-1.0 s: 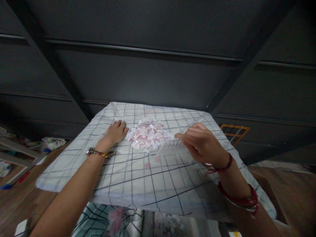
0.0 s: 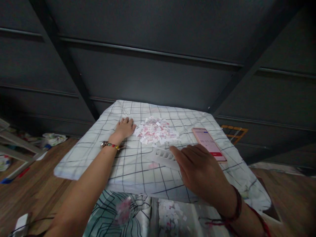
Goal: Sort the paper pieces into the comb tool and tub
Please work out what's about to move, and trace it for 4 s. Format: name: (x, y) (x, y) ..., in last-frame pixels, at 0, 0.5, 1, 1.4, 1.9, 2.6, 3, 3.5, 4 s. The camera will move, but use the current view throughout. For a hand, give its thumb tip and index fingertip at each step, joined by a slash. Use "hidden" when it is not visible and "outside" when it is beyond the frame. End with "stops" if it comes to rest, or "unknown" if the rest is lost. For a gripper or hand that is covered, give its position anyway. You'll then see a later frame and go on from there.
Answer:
white slotted plastic comb tool: (165, 158) (165, 161) (190, 147) (170, 164) (159, 171) (157, 175) (175, 133) (175, 134) (180, 130)
right hand: (182, 157)/(170, 150) (180, 162)/(171, 155) (206, 147)/(200, 141) (186, 165)/(177, 158) (179, 175)/(169, 166) (176, 176)/(167, 167) (187, 129)/(180, 126) (193, 130)/(182, 130) (197, 130)/(187, 128)

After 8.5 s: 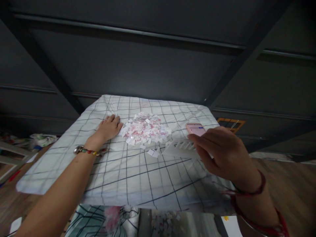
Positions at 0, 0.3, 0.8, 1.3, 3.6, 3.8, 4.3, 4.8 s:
white slotted plastic comb tool: (182, 147) (161, 174) (150, 188) outside (165, 171) stops
clear plastic tub: (183, 224) (183, 224) (183, 224) (183, 224) outside outside outside outside
container covered in teal patterned cloth: (105, 222) (105, 222) (105, 222) (105, 222) outside outside outside outside
right hand: (196, 144)/(188, 140) (183, 173)/(174, 163) (174, 189)/(167, 176) outside/(117, 220) outside outside outside outside

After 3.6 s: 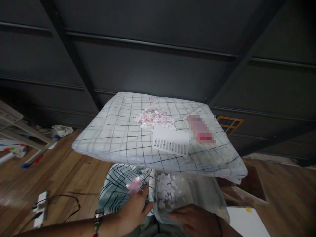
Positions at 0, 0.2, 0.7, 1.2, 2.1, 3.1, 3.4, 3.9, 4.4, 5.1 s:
white slotted plastic comb tool: (171, 141) (171, 141) (171, 141) (171, 141) (171, 141) (171, 141) (171, 141) (169, 138) (165, 127) (175, 126)
clear plastic tub: (190, 199) (192, 199) (195, 197) (192, 198) (192, 197) (187, 180) stops
container covered in teal patterned cloth: (126, 192) (128, 192) (128, 188) (128, 187) (126, 189) (131, 175) stops
left hand: (152, 205)/(153, 184) (153, 206)/(153, 184) (150, 203)/(152, 181) (150, 204)/(153, 176) (148, 215)/(151, 186) unknown
right hand: (185, 230)/(165, 218) (190, 230)/(168, 218) (194, 224)/(176, 214) (180, 227)/(168, 217) (171, 227)/(164, 224) (182, 190)/(173, 181) (176, 149)/(171, 138) (173, 151)/(166, 143) (185, 131)/(175, 131) (200, 131)/(186, 129)

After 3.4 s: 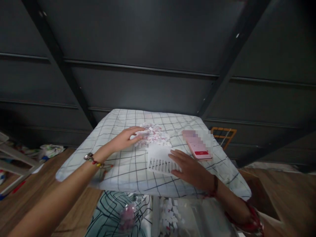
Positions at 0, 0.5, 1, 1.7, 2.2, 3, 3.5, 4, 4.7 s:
white slotted plastic comb tool: (162, 159) (165, 158) (160, 147) (169, 147) (173, 151) (174, 152) (177, 159) (183, 172) (190, 179)
left hand: (143, 137)/(146, 131) (130, 128)/(127, 123) (130, 129)/(128, 125) stops
right hand: (173, 170)/(168, 158) (171, 172)/(163, 162) (181, 150)/(171, 150) (196, 150)/(181, 148) (204, 157)/(188, 157) (207, 157)/(190, 157) (210, 160)/(194, 161) (216, 168)/(198, 173) (225, 181)/(208, 184)

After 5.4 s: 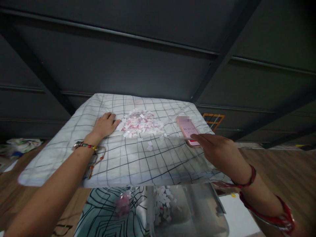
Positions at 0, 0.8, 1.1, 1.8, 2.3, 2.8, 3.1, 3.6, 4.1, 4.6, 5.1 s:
white slotted plastic comb tool: (177, 138) (177, 140) (175, 146) (189, 172) (189, 172) (171, 149) (175, 154) (176, 153) (175, 156) (171, 165) (159, 174)
right hand: (208, 142)/(191, 140) (206, 142)/(192, 141) (207, 145)/(190, 144) (221, 168)/(204, 171) (223, 166)/(206, 168) (201, 146)/(186, 147) (212, 151)/(193, 153) (211, 151)/(193, 152) (210, 155)/(192, 157) (205, 166)/(188, 168) (193, 180)/(176, 178)

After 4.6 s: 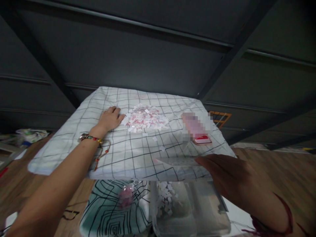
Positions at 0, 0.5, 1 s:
white slotted plastic comb tool: (178, 161) (165, 169) (158, 180)
right hand: (214, 163)/(195, 165) (202, 177)/(183, 174) (197, 186)/(176, 183)

